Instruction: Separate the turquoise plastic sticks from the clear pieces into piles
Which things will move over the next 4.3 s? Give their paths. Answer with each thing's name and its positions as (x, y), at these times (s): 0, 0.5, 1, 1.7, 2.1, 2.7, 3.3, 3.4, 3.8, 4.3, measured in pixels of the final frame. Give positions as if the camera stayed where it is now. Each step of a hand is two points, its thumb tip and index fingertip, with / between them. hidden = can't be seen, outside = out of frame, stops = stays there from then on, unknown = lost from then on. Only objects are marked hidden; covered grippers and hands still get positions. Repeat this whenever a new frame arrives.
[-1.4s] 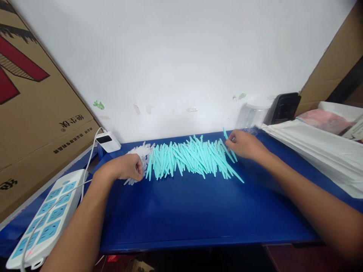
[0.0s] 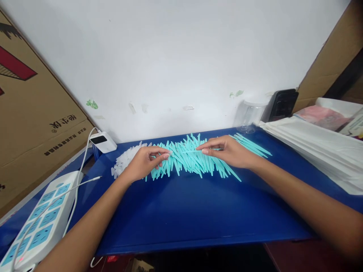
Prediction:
turquoise plastic stick: (196, 150) (197, 152) (198, 159) (238, 146) hidden hidden hidden hidden hidden hidden
clear plastic cap: (168, 154) (175, 156) (182, 163) (227, 139) hidden hidden hidden hidden hidden hidden
turquoise plastic stick: (223, 149) (223, 149) (223, 149) (223, 149) (228, 150) (227, 144) (214, 133) (209, 136) (197, 148) (195, 151)
clear plastic cap: hidden hidden hidden hidden hidden (140, 158) (140, 149) (154, 145) (170, 151) (175, 154)
left hand: (170, 155)/(171, 155) (174, 159)/(174, 160) (181, 164)/(181, 166) (147, 148)/(143, 150) (142, 157)/(139, 159) (142, 166)/(140, 166) (153, 147)/(151, 146) (158, 147)/(157, 146) (169, 153)/(170, 151) (173, 157)/(173, 156)
right hand: (202, 151)/(197, 150) (200, 155)/(192, 152) (194, 163)/(192, 161) (228, 142)/(233, 143) (226, 150)/(232, 155) (225, 145)/(229, 148) (216, 136)/(215, 134) (210, 138)/(208, 137) (202, 145)/(203, 154) (199, 149)/(200, 156)

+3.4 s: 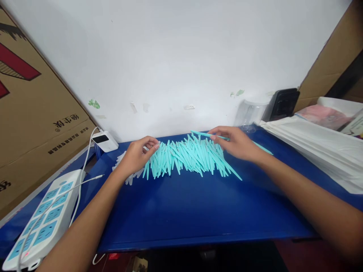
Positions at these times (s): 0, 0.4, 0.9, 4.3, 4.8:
turquoise plastic stick: (210, 136) (198, 148) (196, 151) hidden hidden
clear plastic cap: (155, 145) (171, 150) (176, 154) hidden hidden
turquoise plastic stick: hidden hidden hidden (234, 168) (225, 156)
left hand: (159, 147)/(158, 146) (170, 152)/(171, 150) (174, 157)/(175, 156) (134, 139)/(132, 143) (150, 155)/(146, 157)
right hand: (211, 138)/(208, 137) (203, 145)/(203, 154) (200, 149)/(201, 156) (218, 159)/(232, 159) (217, 148)/(225, 151)

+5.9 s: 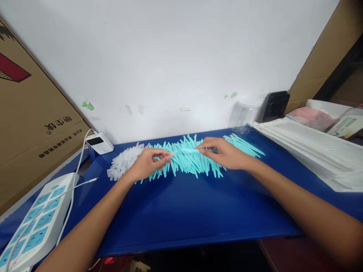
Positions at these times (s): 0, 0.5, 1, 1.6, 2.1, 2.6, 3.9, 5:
turquoise plastic stick: (199, 151) (196, 153) (195, 155) (225, 136) hidden hidden hidden hidden
clear plastic cap: (172, 156) (174, 155) (177, 157) (215, 134) hidden hidden hidden hidden
turquoise plastic stick: hidden hidden hidden hidden (219, 159) hidden (194, 156) hidden
clear plastic cap: hidden hidden hidden hidden hidden (144, 155) (179, 158) hidden
left hand: (173, 158)/(174, 158) (173, 158)/(176, 157) (176, 159)/(176, 163) (155, 146)/(154, 147) (142, 147)/(143, 147) (146, 155)/(143, 156) (177, 159)/(176, 156) (138, 148)/(136, 149)
right hand: (199, 150)/(195, 155) (198, 153)/(195, 154) (197, 156)/(194, 158) (223, 136)/(222, 136) (213, 155)/(222, 158) unknown

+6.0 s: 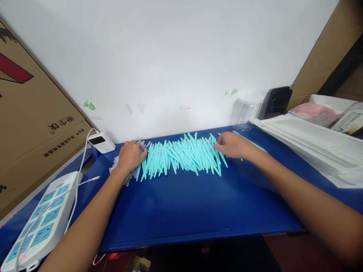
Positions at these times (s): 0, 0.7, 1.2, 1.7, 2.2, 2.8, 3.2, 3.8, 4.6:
turquoise plastic stick: (220, 152) (204, 136) (195, 151) (195, 152) (206, 146) (231, 139) hidden hidden hidden
clear plastic cap: hidden (160, 145) (172, 152) (177, 154) (188, 146) hidden hidden hidden hidden
turquoise plastic stick: hidden hidden hidden hidden hidden hidden hidden (217, 155) (189, 142)
clear plastic cap: hidden hidden hidden hidden hidden hidden hidden (160, 143) (171, 148)
left hand: (147, 150)/(143, 151) (161, 143)/(160, 143) (170, 151)/(172, 150) (174, 154)/(175, 153) (171, 151)/(172, 146) (143, 149)/(151, 141) (146, 150)/(150, 144) (159, 144)/(160, 141) (171, 149)/(170, 148)
right hand: (217, 147)/(220, 150) (206, 135)/(206, 139) (196, 152)/(190, 151) (196, 154)/(192, 154) (203, 147)/(203, 148) (227, 135)/(231, 134) (223, 137)/(226, 139) (216, 150)/(219, 151) (202, 139)/(195, 138)

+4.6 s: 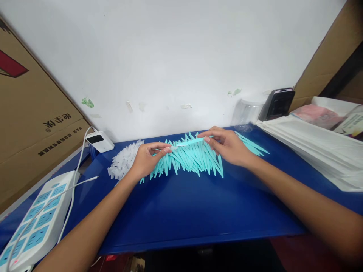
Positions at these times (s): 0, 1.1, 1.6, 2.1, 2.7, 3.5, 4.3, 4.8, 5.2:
turquoise plastic stick: (192, 142) (192, 143) (192, 144) (195, 150) (233, 138) hidden hidden hidden hidden
turquoise plastic stick: hidden hidden hidden hidden hidden (214, 157) (200, 137) (196, 145) (195, 148)
clear plastic cap: hidden hidden hidden hidden hidden hidden (151, 142) (171, 151) (173, 151)
left hand: (172, 149)/(172, 148) (173, 150)/(172, 148) (172, 150)/(172, 148) (175, 153)/(172, 150) (158, 143)/(158, 144) (137, 152)/(134, 153) (153, 143)/(152, 145) (170, 151)/(170, 151) (172, 153)/(172, 153)
right hand: (205, 139)/(197, 138) (204, 139)/(197, 139) (203, 140)/(196, 140) (199, 150)/(193, 148) (237, 137)/(238, 140) (211, 153)/(218, 158) (207, 142)/(207, 144) (203, 143)/(201, 147) (201, 146)/(200, 151)

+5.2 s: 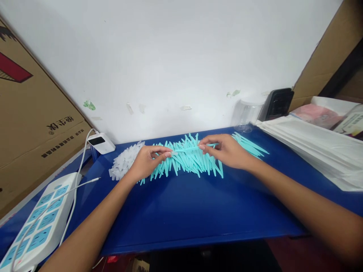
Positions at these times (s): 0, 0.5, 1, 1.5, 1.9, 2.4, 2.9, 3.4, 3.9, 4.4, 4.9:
turquoise plastic stick: (195, 148) (195, 149) (196, 153) (232, 142) hidden hidden hidden hidden hidden hidden hidden
clear plastic cap: (173, 152) (173, 152) (178, 157) hidden hidden hidden hidden hidden hidden hidden hidden
turquoise plastic stick: hidden (220, 164) (220, 164) (220, 164) (216, 159) (217, 160) (225, 163) (226, 152) (202, 148) (195, 151) (196, 156)
clear plastic cap: hidden hidden hidden hidden hidden hidden hidden (152, 145) (169, 152) (173, 152) (180, 158)
left hand: (172, 154)/(172, 154) (171, 153)/(171, 153) (177, 158)/(176, 156) (157, 147)/(156, 147) (138, 148)/(135, 148) (142, 154)/(137, 156) (142, 157)/(138, 161) (156, 144)/(154, 145) (169, 151)/(170, 151) (172, 154)/(173, 153) (179, 159)/(179, 161)
right hand: (200, 146)/(200, 151) (201, 147)/(201, 153) (198, 154)/(197, 158) (233, 138)/(235, 141) (217, 156)/(222, 158) (219, 156)/(224, 160) (222, 157)/(229, 161) (221, 146)/(224, 150) (199, 149)/(194, 150) (200, 152)/(194, 151) (195, 158)/(189, 158)

